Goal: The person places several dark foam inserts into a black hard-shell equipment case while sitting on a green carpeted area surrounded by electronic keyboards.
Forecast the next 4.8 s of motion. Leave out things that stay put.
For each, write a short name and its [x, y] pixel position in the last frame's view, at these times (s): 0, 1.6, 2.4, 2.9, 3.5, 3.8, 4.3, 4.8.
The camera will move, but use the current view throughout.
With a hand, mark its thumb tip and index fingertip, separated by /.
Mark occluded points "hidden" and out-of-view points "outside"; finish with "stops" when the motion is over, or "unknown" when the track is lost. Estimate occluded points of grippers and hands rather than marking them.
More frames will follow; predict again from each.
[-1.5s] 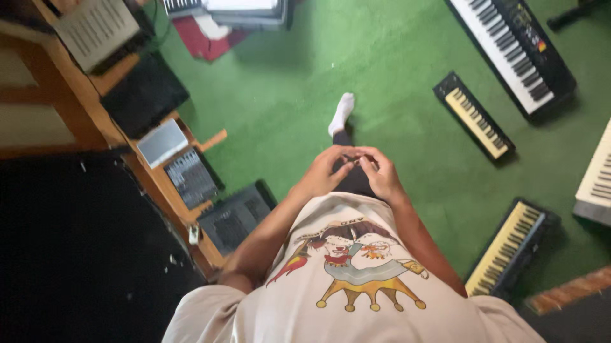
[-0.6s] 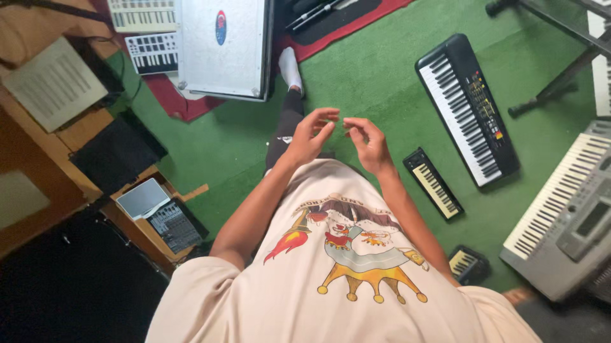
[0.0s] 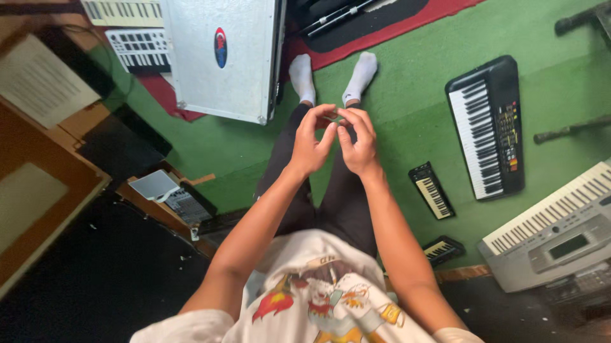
short rounded dark foam insert: hidden hidden [362, 70] [440, 143] [304, 241] [244, 299] outside outside
left hand: [334, 126]/[332, 107] [323, 32]/[319, 34] [340, 64]/[332, 53] [398, 173]/[401, 128] [277, 267]/[255, 252] [236, 336]/[228, 318] outside outside
right hand: [339, 127]/[340, 111] [352, 24]/[360, 29] [397, 75]/[396, 60] [494, 145]/[486, 112] [352, 225]/[332, 198] [239, 264]/[235, 256] outside/[243, 341] outside

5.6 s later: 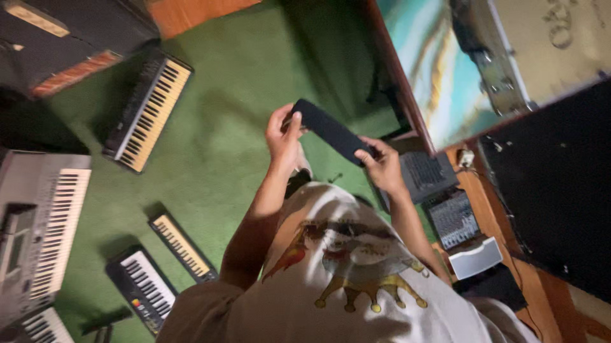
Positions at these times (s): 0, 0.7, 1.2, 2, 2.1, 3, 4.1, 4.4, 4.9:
short rounded dark foam insert: [332, 131] outside outside outside outside outside outside outside outside
left hand: [298, 113]/[293, 104] outside outside outside outside outside outside outside outside
right hand: [356, 152]/[359, 138] outside outside outside outside outside outside outside outside

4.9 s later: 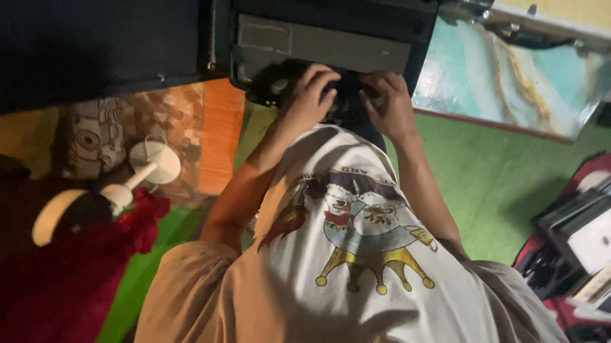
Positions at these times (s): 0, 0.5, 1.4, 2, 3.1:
short rounded dark foam insert: [340, 84] [354, 83] hidden hidden hidden
left hand: [336, 91]/[337, 76] [390, 144]/[395, 136] [469, 304]/[471, 299] [554, 341]/[555, 339] outside
right hand: [365, 94]/[366, 78] [395, 149]/[403, 139] [472, 312]/[479, 314] outside outside

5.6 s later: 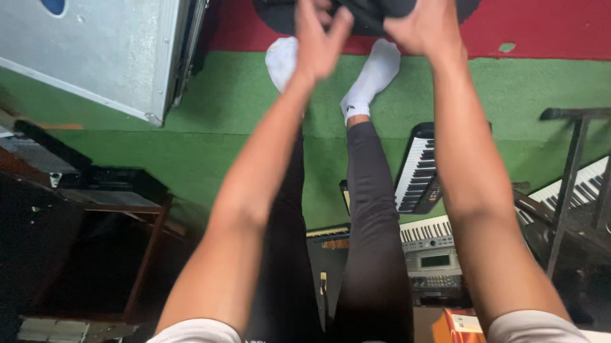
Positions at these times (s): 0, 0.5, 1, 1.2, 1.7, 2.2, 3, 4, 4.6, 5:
long slotted dark foam insert: [355, 11] [422, 145] outside outside outside outside outside outside [189, 332] [173, 334]
short rounded dark foam insert: [396, 10] [496, 235] outside outside outside outside outside outside outside [164, 341]
left hand: [346, 22]/outside [412, 230]/[391, 202] outside outside outside outside outside outside [180, 337]/[187, 328] [175, 332]/[180, 322]
right hand: [392, 31]/[405, 12] [428, 288]/[488, 226] outside outside outside outside outside outside outside outside/[158, 342]

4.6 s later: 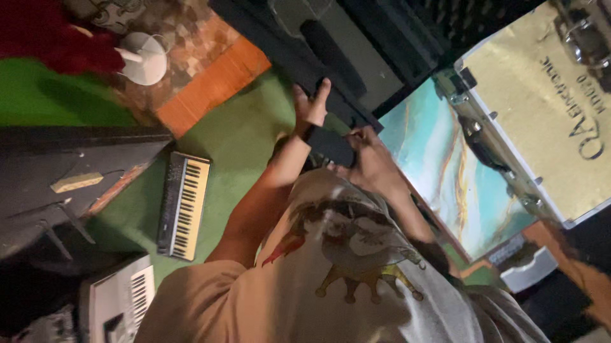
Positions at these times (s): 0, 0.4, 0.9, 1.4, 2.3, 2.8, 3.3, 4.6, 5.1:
short rounded dark foam insert: [332, 55] [332, 55] [332, 55] [332, 55] [332, 55] [329, 54] [309, 20] [304, 26] [312, 13]
long slotted dark foam insert: [296, 65] [340, 35] [351, 23] [350, 16] [357, 28] [350, 26] stops
short rounded dark foam insert: [334, 148] [376, 92] [381, 81] [386, 79] [404, 93] [410, 92] [357, 57] [349, 68] [361, 56]
left hand: [325, 82]/[309, 75] [339, 54]/[328, 47] outside outside [310, 6]/outside [332, 49]/[350, 43] [295, 14]/[314, 1] [290, 32]/[307, 13] [307, 27]/[323, 6]
right hand: [333, 171]/[345, 140] [365, 110]/[393, 92] [369, 96]/[393, 89] [371, 89]/[394, 81] [385, 96]/[417, 96] [393, 92]/[429, 96] [346, 73]/[368, 52] [339, 76]/[353, 66] [363, 76]/[378, 61]

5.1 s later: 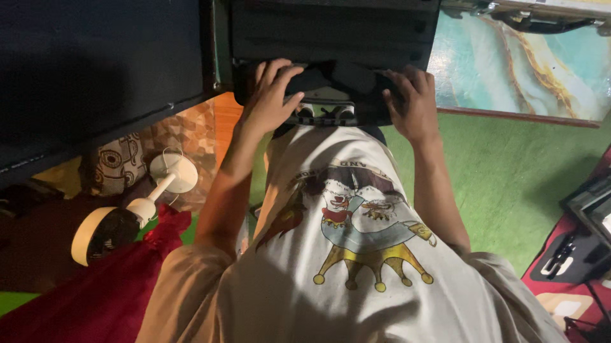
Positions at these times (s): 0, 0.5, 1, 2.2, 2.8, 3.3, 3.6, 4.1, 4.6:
short rounded dark foam insert: [294, 82] [299, 86] [297, 89] [294, 90] [299, 96] [303, 91] [303, 102] hidden hidden
short rounded dark foam insert: [370, 82] [367, 90] [363, 92] [363, 91] [363, 97] [362, 89] [375, 90] hidden hidden
left hand: [301, 96]/[298, 68] [305, 99]/[314, 81] [306, 108]/[312, 80] [283, 103]/[284, 77] [277, 99]/[293, 86] [293, 104]/[307, 80] [349, 128]/[365, 115] [448, 204]/[463, 200] [498, 282]/[507, 281]
right hand: [384, 93]/[389, 71] [373, 104]/[363, 81] [366, 105]/[360, 78] [373, 107]/[375, 79] [378, 102]/[368, 96] [376, 102]/[372, 82] [378, 133]/[377, 117] [451, 208]/[462, 205] [501, 290]/[507, 291]

